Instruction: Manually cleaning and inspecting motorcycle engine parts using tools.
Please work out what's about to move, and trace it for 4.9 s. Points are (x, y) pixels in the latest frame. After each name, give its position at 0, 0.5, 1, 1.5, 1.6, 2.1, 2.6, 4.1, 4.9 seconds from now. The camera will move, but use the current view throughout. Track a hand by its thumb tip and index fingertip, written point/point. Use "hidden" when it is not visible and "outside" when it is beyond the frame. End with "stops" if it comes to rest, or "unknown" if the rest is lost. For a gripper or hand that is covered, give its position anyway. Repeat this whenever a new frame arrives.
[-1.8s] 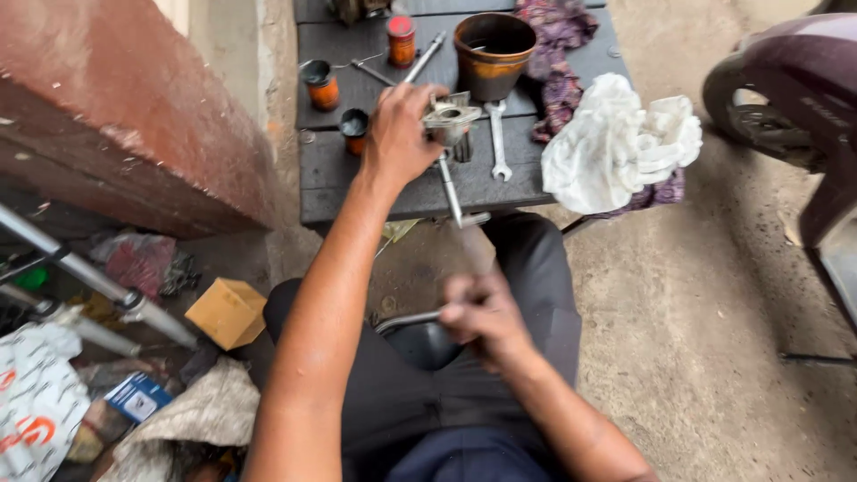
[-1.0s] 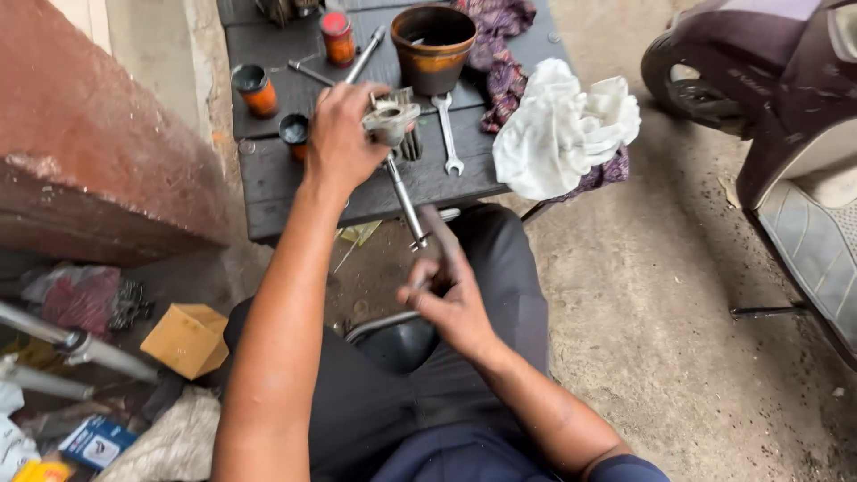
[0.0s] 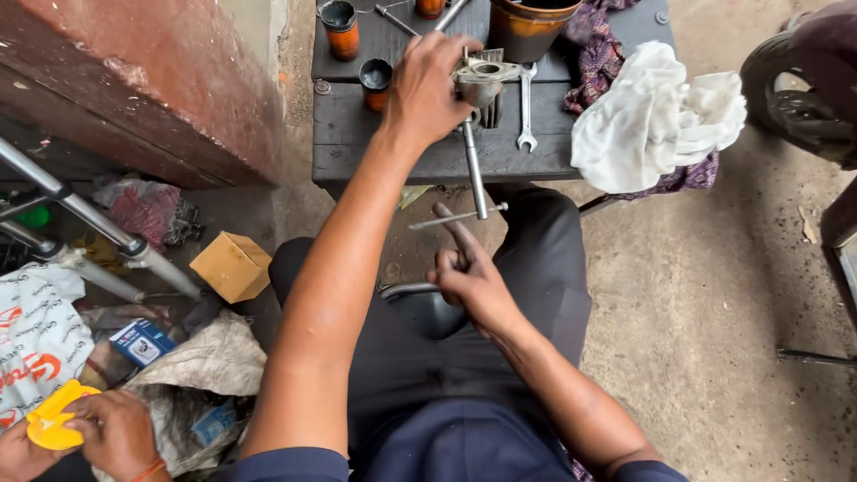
left hand: (476, 96)/(474, 48) (483, 100)/(474, 50) (481, 97)/(478, 46) (491, 91)/(476, 43) (491, 92)/(474, 44) (490, 91)/(479, 46) (495, 93)/(481, 45) (473, 98)/(474, 50) (477, 98)/(475, 47)
right hand: (442, 277)/(450, 205) (458, 262)/(490, 192) (454, 270)/(476, 201) (439, 280)/(460, 203) (453, 265)/(481, 193) (466, 247)/(492, 187) (437, 284)/(443, 206) (437, 280)/(455, 206) (436, 288)/(442, 230)

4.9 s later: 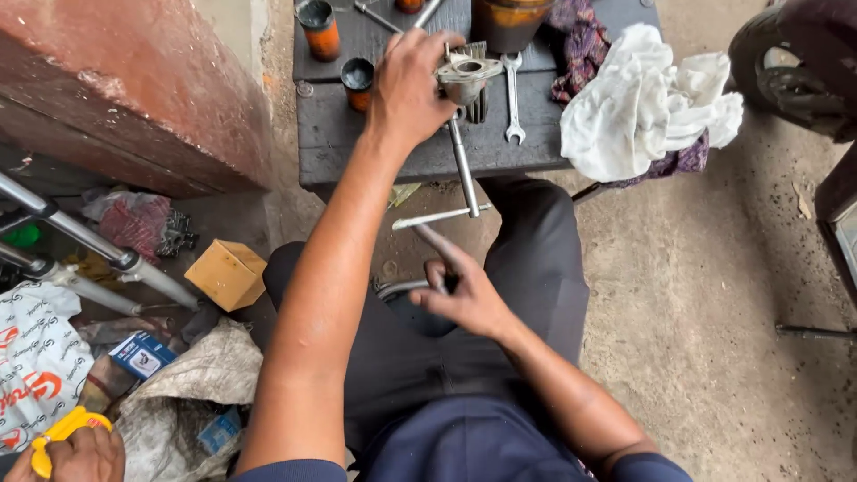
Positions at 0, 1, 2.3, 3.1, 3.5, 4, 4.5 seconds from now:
finned engine cylinder head: (463, 80) (462, 81) (460, 76) (453, 78) (451, 78) (448, 77) (440, 87)
silver open-end spanner: (513, 99) (513, 99) (513, 99) (513, 99) (513, 99) (497, 121) (476, 98)
left hand: (462, 95)/(456, 44) (466, 93)/(455, 44) (461, 90)/(453, 37) (472, 82)/(447, 41) (473, 78)/(448, 40) (464, 96)/(414, 1) (446, 218)/(442, 171)
right hand: (430, 291)/(433, 232) (472, 244)/(495, 182) (504, 227)/(525, 180) (597, 75)/(617, 72) (497, 146)/(506, 122) (509, 125)/(520, 119) (490, 84)/(510, 76)

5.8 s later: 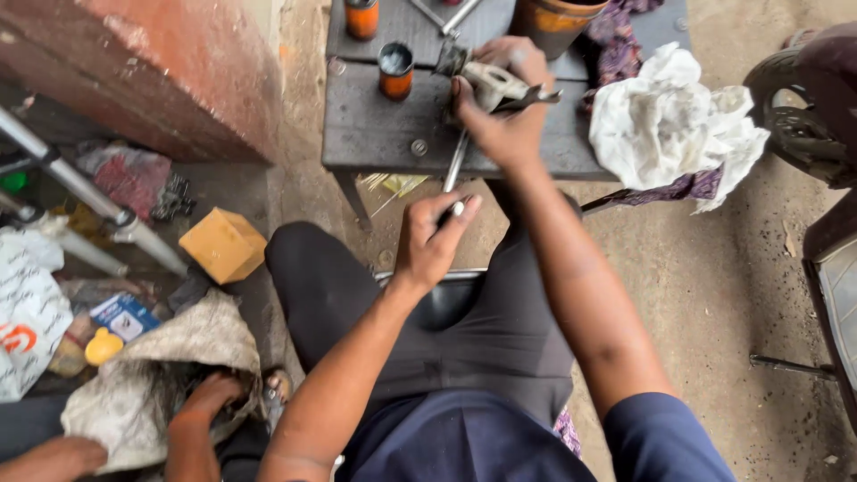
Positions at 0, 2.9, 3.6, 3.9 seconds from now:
finned engine cylinder head: (491, 84) hidden (514, 107) (507, 94)
silver open-end spanner: (533, 96) hidden (498, 31) hidden
left hand: (474, 206)/(465, 217) (499, 213)/(472, 225) (477, 187)/(452, 208) (488, 198)/(470, 205)

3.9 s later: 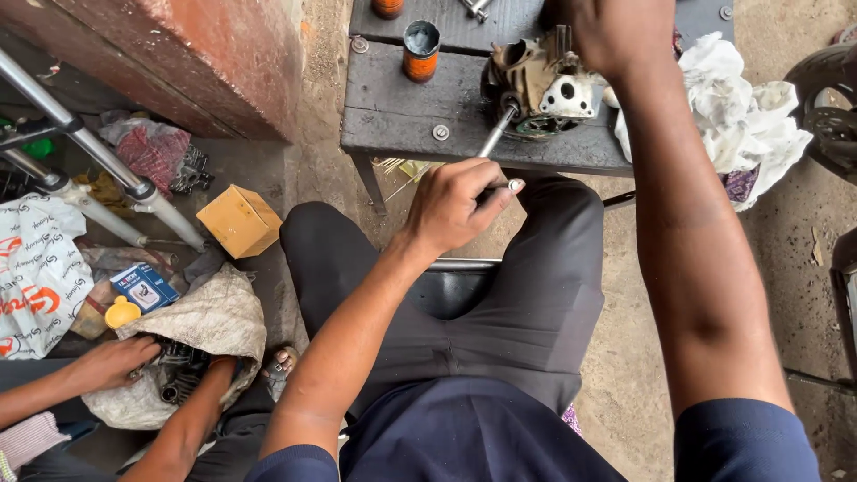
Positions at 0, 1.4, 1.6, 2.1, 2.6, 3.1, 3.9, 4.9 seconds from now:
T-handle socket wrench: (491, 142) (481, 154) (481, 155) (481, 155) (460, 187) (474, 167) (497, 134) (525, 170)
finned engine cylinder head: (545, 90) (545, 90) (545, 90) (545, 90) (545, 90) (545, 90) (545, 90) (609, 98)
silver open-end spanner: hidden (442, 17) (433, 26) (418, 45) hidden hidden (414, 113) (414, 113)
left hand: (513, 189)/(494, 196) (438, 138)/(461, 141) (475, 143)/(492, 155) (482, 170)/(479, 158) (480, 182)/(476, 178) (484, 188)/(482, 171) (502, 186)/(505, 158) (584, 81)/(549, 66)

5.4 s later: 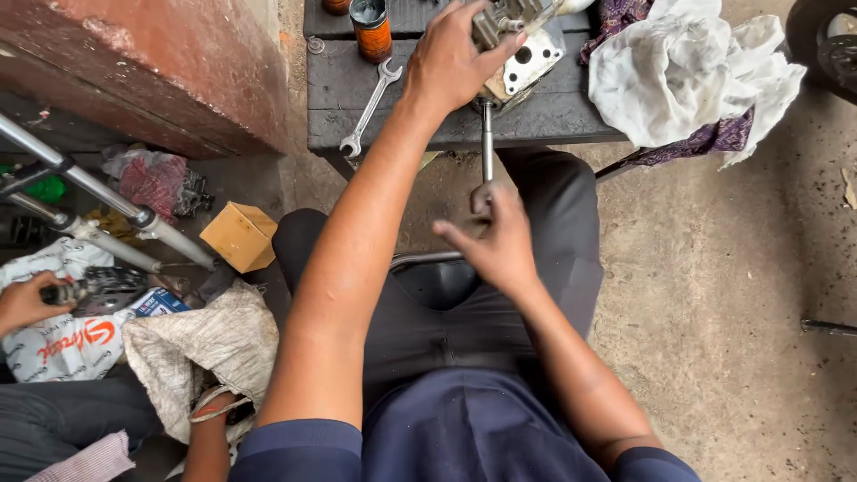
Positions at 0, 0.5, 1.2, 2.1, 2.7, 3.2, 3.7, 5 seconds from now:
T-handle socket wrench: (487, 150) (489, 151) (483, 149) (486, 147) (485, 137) (485, 138) (486, 146) (473, 138)
finned engine cylinder head: (516, 52) (510, 48) (510, 45) (510, 32) (511, 42) (507, 42) (515, 46) (490, 63)
left hand: (521, 40)/(489, 9) (507, 44)/(466, 13) (511, 45)/(473, 11) (504, 37)/(466, 6) (505, 34)/(476, 13) (510, 30)/(481, 4) (524, 37)/outside (503, 171)/(500, 152)
right hand: (503, 183)/(493, 195) (523, 188)/(511, 200) (487, 187)/(490, 200) (495, 192)/(499, 196) (477, 187)/(479, 191) (482, 179)/(493, 186) (485, 183)/(495, 191) (471, 205)/(463, 198)

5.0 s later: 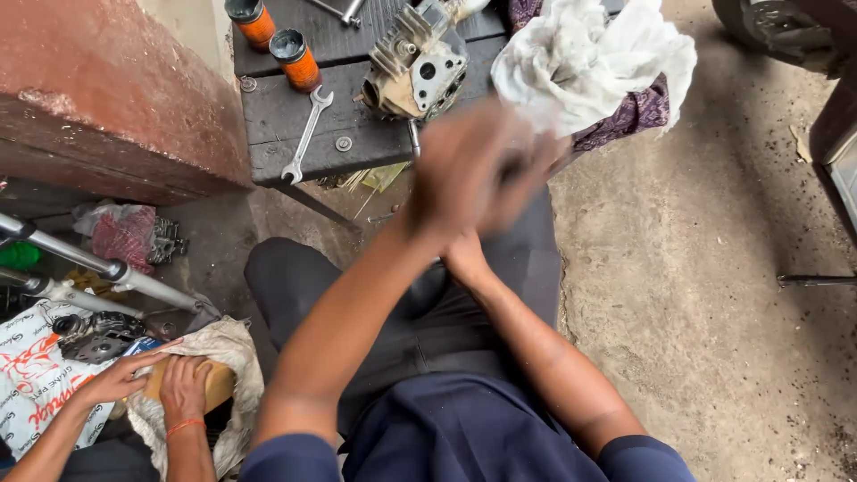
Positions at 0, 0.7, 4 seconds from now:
T-handle socket wrench: (415, 142) (412, 151) (434, 147)
left hand: (449, 171)/(443, 152) (216, 333)/(211, 333) (205, 408)/(193, 380)
right hand: (422, 207)/(415, 202) (417, 191)/(431, 197) (441, 185)/(452, 193)

